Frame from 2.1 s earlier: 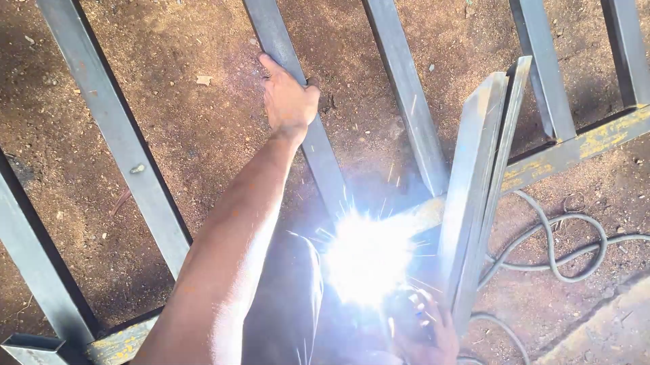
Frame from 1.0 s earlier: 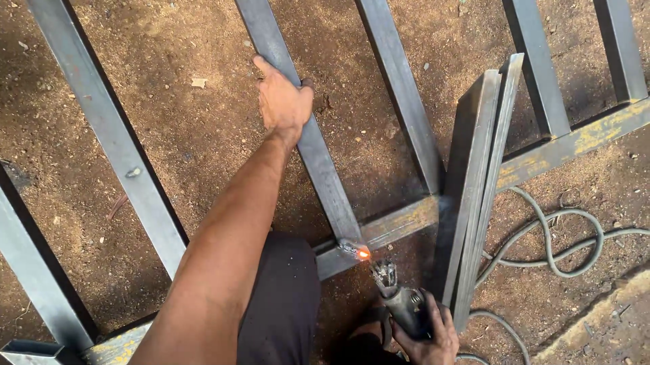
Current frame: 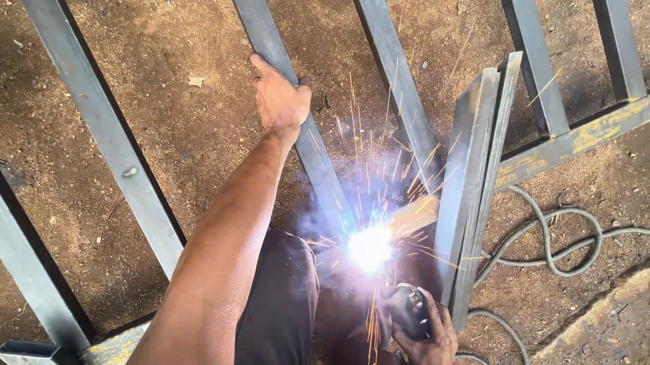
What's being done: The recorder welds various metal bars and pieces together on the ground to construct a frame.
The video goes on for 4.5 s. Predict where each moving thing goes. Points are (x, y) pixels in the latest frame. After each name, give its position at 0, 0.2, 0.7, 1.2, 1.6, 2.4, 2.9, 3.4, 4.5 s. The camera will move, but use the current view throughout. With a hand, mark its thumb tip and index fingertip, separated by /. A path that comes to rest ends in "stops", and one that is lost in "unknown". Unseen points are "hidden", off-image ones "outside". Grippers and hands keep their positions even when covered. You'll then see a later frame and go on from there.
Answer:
welding electrode holder: (408, 308) (409, 311) (409, 309) (417, 301) (429, 282) (426, 321) (366, 303) (358, 302) (364, 302)
L-shaped steel tube piece: (307, 140) (305, 140) (307, 140) (305, 139) (306, 138) (296, 140) (267, 112) stops
left hand: (305, 82)/(249, 56) (304, 83)/(244, 59) (305, 83)/(247, 56) (297, 89)/(247, 56) (303, 85)/(245, 55) (284, 82)/(243, 54) (268, 40)/(215, 5) (266, 45)/(208, 9) (270, 50)/(211, 11)
right hand: (394, 325)/(422, 289) (396, 322)/(427, 290) (393, 324)/(420, 291) (452, 351)/(468, 329) (452, 316)/(467, 260) (424, 336)/(428, 325) (371, 308)/(379, 291) (359, 310)/(369, 288) (366, 309)/(370, 288)

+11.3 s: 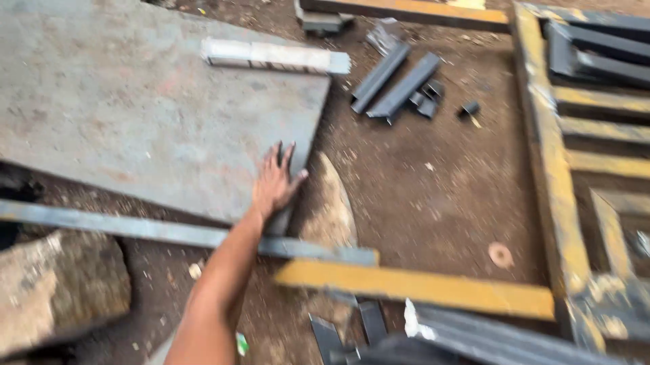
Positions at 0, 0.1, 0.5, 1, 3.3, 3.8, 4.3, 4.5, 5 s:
pack of welding electrodes: (276, 57) (276, 57) (276, 57) (294, 187) hidden hidden hidden hidden hidden
left hand: (309, 175)/(292, 144) (322, 199)/(303, 165) (334, 322)/(324, 296) (365, 331)/(335, 288) unknown

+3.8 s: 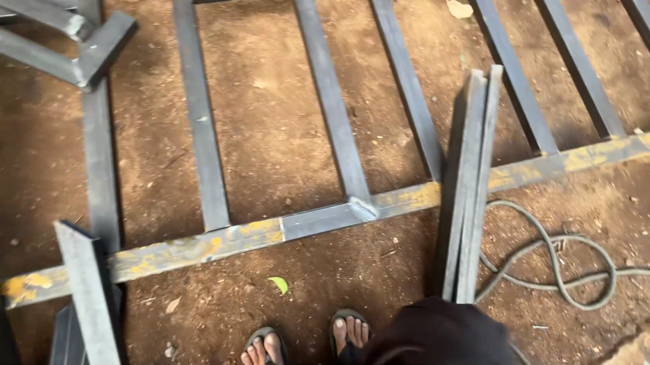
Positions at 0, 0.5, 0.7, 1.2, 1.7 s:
welding electrode holder: (493, 303) (505, 290) (398, 255) (367, 264) (358, 268)
welding electrode rod: hidden (208, 306) (212, 293) (95, 250) (174, 249)

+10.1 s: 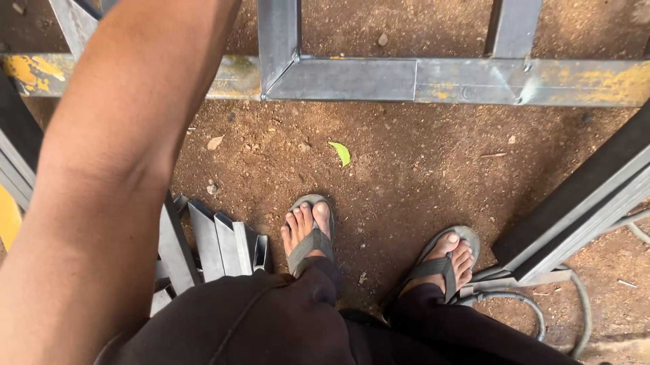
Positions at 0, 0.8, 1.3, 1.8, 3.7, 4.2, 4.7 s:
L-shaped steel tube piece: hidden (275, 6) outside outside outside outside outside

